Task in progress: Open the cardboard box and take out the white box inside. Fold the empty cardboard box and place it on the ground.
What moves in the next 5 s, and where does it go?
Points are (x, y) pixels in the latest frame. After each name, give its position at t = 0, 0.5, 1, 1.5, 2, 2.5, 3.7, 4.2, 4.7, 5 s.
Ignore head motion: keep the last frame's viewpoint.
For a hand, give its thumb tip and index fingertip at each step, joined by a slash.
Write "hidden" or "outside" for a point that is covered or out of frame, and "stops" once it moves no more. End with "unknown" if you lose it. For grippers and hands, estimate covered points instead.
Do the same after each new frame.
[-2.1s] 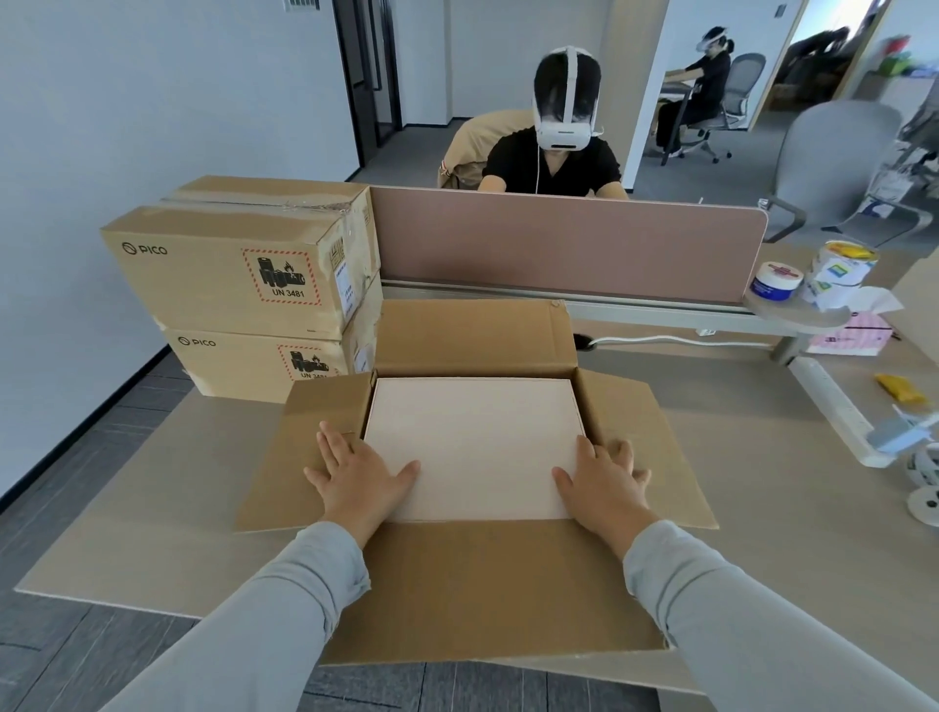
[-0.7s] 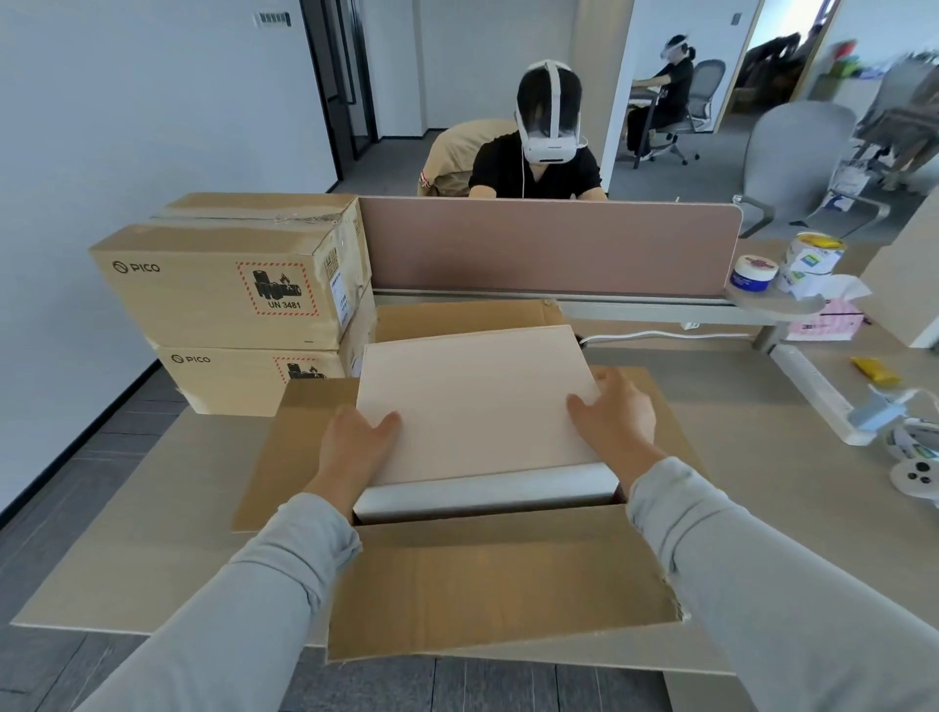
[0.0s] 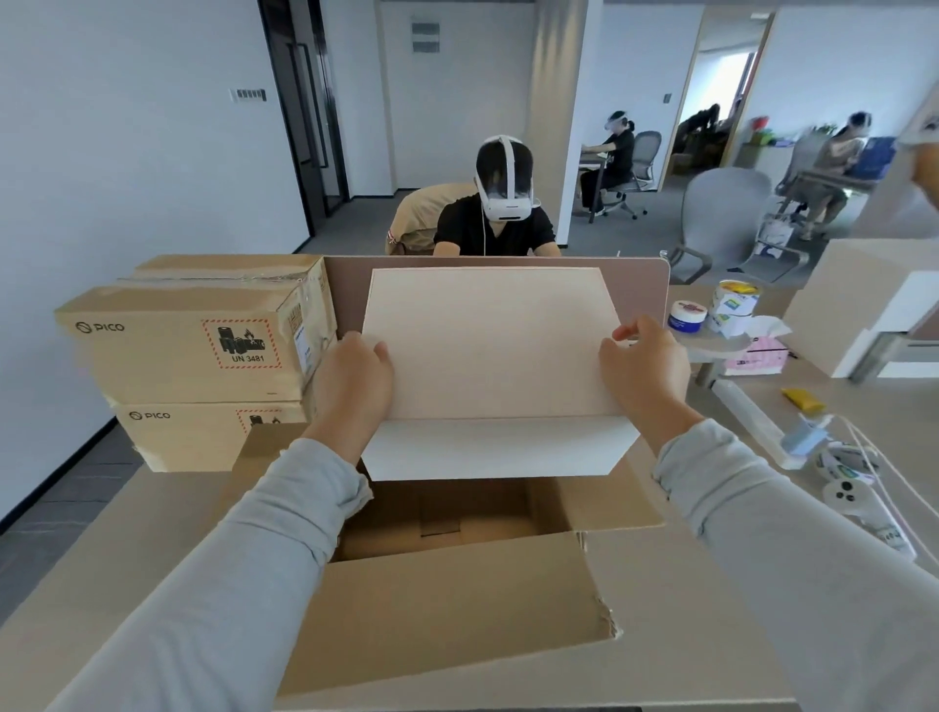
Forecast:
white box: (496, 367) (696, 373) (728, 420) (710, 423) stops
brown cardboard box with loose flaps: (448, 543) (448, 543) (448, 543) (448, 543) (448, 543) (448, 543) (448, 543) (434, 522) (434, 528) (436, 529)
left hand: (371, 336)/(359, 347) (601, 338)/(579, 346) (647, 388)/(629, 399) (638, 397)/(622, 408) (643, 393)/(625, 398) (667, 391)/(650, 380) (369, 515)/(367, 508) (341, 563)/(320, 559) (341, 579)/(325, 560) (342, 583)/(338, 558)
right hand: (621, 339)/(616, 335) (822, 350)/(805, 347) (822, 397)/(810, 398) (794, 398)/(786, 401) (784, 395)/(780, 392) (762, 380)/(754, 367) (507, 511)/(507, 489) (537, 537)/(555, 522) (542, 547)/(544, 517) (546, 544)/(547, 522)

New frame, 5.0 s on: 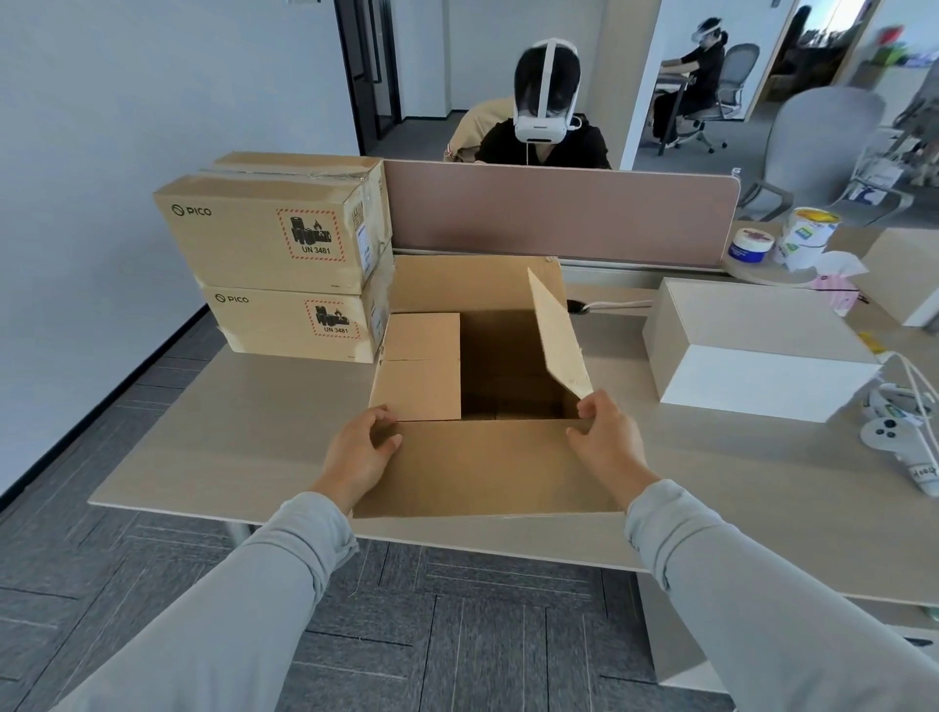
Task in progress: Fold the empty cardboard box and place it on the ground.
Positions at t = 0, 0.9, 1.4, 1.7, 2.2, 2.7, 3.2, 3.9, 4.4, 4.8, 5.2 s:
brown cardboard box with loose flaps: (478, 399) (479, 384) (477, 389) (482, 396) (491, 407) (490, 409) (489, 410) (490, 414) (490, 414) (495, 414) (479, 416)
left hand: (396, 435)/(393, 418) (354, 373)/(381, 390) (398, 383)/(382, 376) (414, 345)/(394, 330) (413, 272)/(399, 268) (377, 284)/(401, 298) (405, 323)/(398, 308) (457, 334)/(447, 307) (458, 332)/(452, 308) (453, 326)/(446, 309) (410, 353)/(385, 336)
right hand: (575, 424)/(579, 407) (596, 407)/(596, 397) (571, 376)/(570, 351) (537, 354)/(547, 356) (549, 333)/(564, 334) (616, 315)/(586, 325) (576, 333)/(582, 322) (517, 340)/(535, 314) (516, 341)/(533, 313) (522, 329)/(539, 303) (527, 339)/(541, 314)

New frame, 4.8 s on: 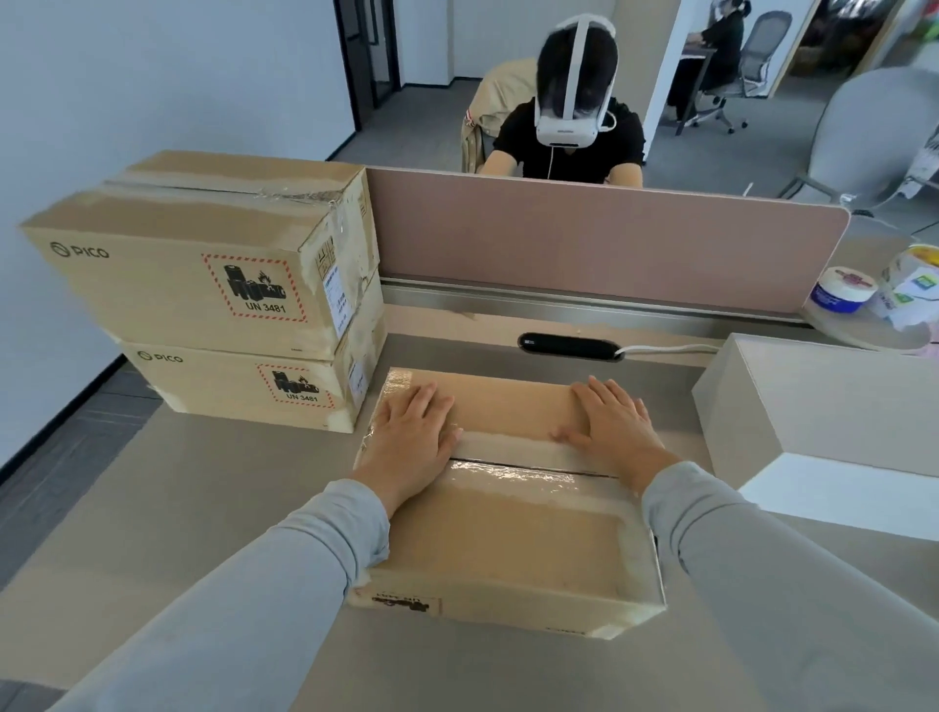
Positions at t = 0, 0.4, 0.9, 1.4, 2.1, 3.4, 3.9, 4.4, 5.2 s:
brown cardboard box with loose flaps: (506, 499) (505, 520) (333, 650) outside outside outside (42, 365) (43, 441) (195, 549)
left hand: (458, 423)/(447, 390) (395, 473)/(360, 439) (145, 690)/(80, 666) outside outside outside (56, 303)/(68, 307) (101, 370)/(103, 379) (236, 492)/(225, 493)
right hand: (553, 424)/(574, 380) (562, 447)/(578, 401) (384, 527)/(396, 469) outside outside (24, 334)/(72, 330) (81, 391)/(88, 404) (10, 516)/(36, 532) (173, 613)/(181, 623)

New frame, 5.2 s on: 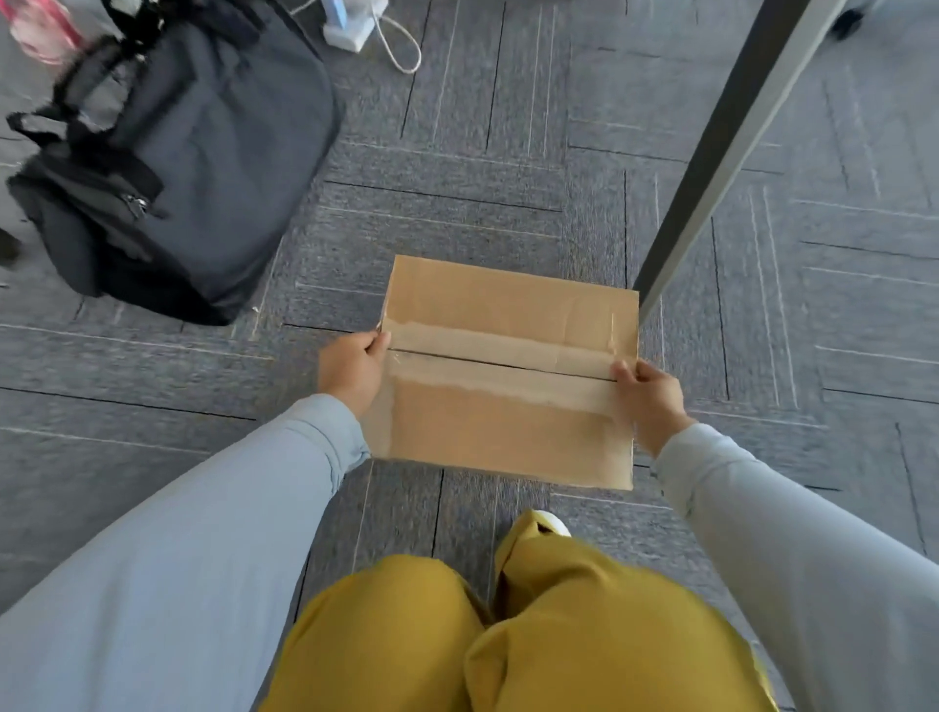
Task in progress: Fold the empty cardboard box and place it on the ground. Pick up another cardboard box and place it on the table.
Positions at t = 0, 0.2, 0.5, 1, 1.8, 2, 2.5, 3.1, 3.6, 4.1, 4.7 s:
brown cardboard box with loose flaps: (506, 371) (500, 382) (480, 387) (480, 387) (479, 358) stops
left hand: (381, 329)/(379, 360) (384, 346)/(384, 377) (374, 352)/(373, 376) (371, 343)/(358, 331) unknown
right hand: (617, 362)/(615, 365) (602, 372)/(602, 372) (580, 375)/(575, 377) (582, 367)/(602, 361) unknown

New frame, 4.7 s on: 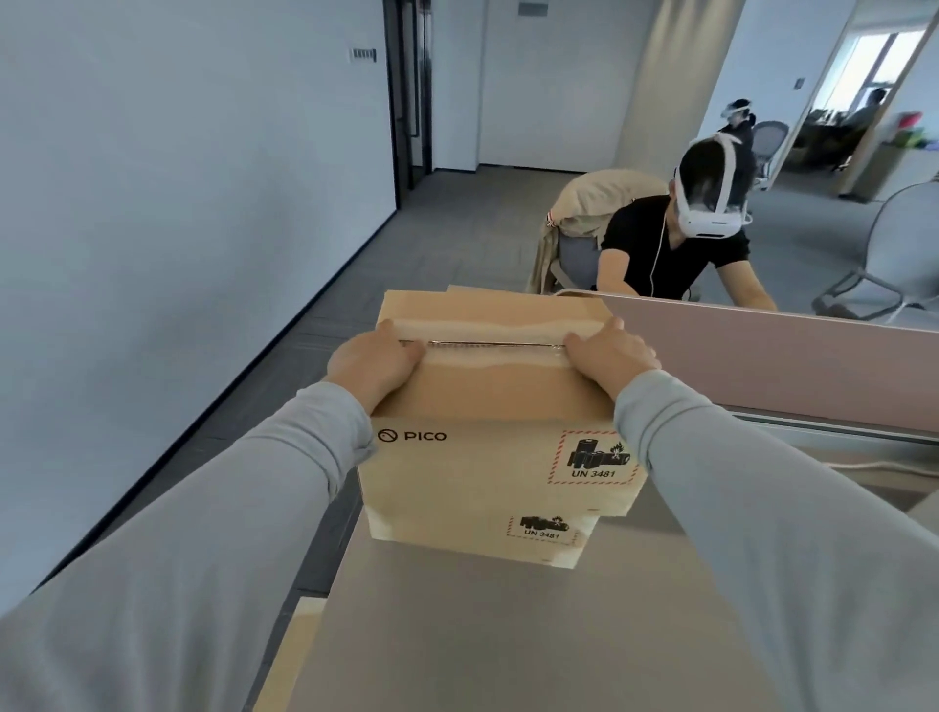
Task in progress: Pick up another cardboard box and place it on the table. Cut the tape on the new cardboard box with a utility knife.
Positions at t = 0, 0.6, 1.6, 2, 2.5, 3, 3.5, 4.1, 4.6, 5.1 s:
taped PICO cardboard box: (502, 404) (708, 562) (887, 667) (880, 659) (904, 651) (904, 651) (904, 651) (904, 651) (899, 659) (887, 657)
slim metal utility knife: outside outside outside outside outside outside outside outside (814, 571) (807, 574)
left hand: (418, 334)/(394, 331) (648, 545)/(585, 477) (826, 612)/(759, 558) (805, 592)/(737, 545) outside/(917, 563) outside outside (827, 593)/(748, 522) (809, 622)/(761, 634) (777, 603)/(735, 617)
right hand: (576, 338)/(616, 325) (885, 557)/(918, 523) outside outside outside outside outside outside/(930, 530) (774, 560)/(752, 564) (802, 649)/(801, 629)

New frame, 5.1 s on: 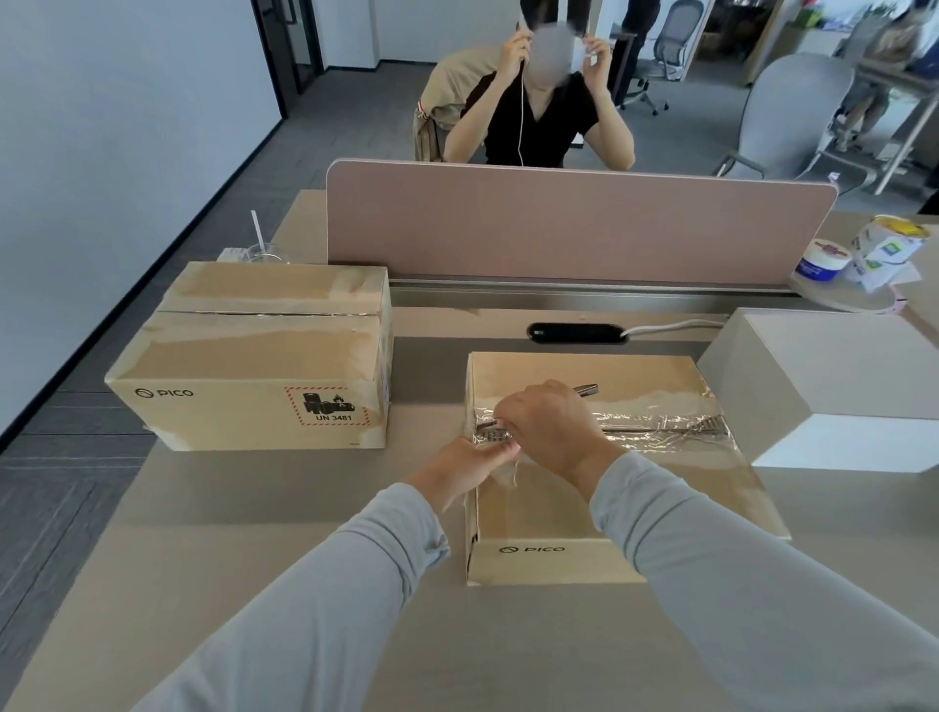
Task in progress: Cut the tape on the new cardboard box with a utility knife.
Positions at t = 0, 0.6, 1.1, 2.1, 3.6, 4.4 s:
slim metal utility knife: (540, 408) (537, 404) (550, 414) (570, 412) (645, 412) (745, 411)
left hand: (520, 439)/(501, 460) (517, 441)/(493, 460) (524, 444)/(507, 455) (521, 442)/(487, 464) (560, 429)/(561, 426) (661, 423)/(659, 424)
right hand: (535, 473)/(526, 454) (509, 412)/(498, 411) (519, 416)/(503, 413) (536, 411)/(532, 420) (610, 407)/(597, 413) (716, 406)/(688, 412)

